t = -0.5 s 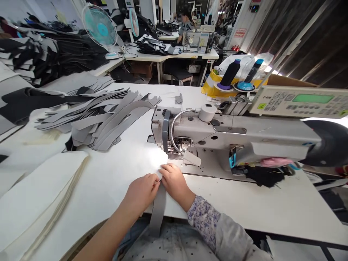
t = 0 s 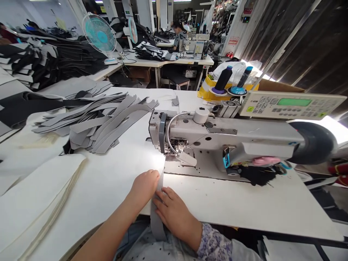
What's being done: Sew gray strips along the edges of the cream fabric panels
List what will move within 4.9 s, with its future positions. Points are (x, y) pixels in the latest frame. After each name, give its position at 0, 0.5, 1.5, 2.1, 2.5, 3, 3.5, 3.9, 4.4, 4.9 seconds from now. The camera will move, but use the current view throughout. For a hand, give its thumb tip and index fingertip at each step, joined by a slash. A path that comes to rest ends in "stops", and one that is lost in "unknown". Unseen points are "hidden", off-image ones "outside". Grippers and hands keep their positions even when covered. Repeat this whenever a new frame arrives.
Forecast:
cream fabric panel: (136, 171) (137, 167) (140, 149) (140, 146) (140, 145) (140, 144) (141, 139) (142, 136) (143, 129) (141, 123)
gray fabric strip: (157, 202) (158, 198) (160, 167) (161, 167) (160, 166) (160, 166) (161, 166) (162, 164) hidden hidden
left hand: (155, 178)/(155, 183) (151, 175)/(156, 173) (159, 162)/(161, 164) (154, 167)/(158, 169) (147, 172)/(160, 166) (154, 167)/(160, 165) (155, 165)/(161, 164) (159, 161)/(162, 161) (157, 153)/(159, 153) (149, 139)/(148, 138)
right hand: (156, 211)/(154, 201) (155, 206)/(153, 193) (155, 187)/(153, 176) (156, 191)/(155, 184) (157, 191)/(155, 184) (157, 185)/(156, 179) (159, 179)/(158, 180) (159, 175)/(156, 174) stops

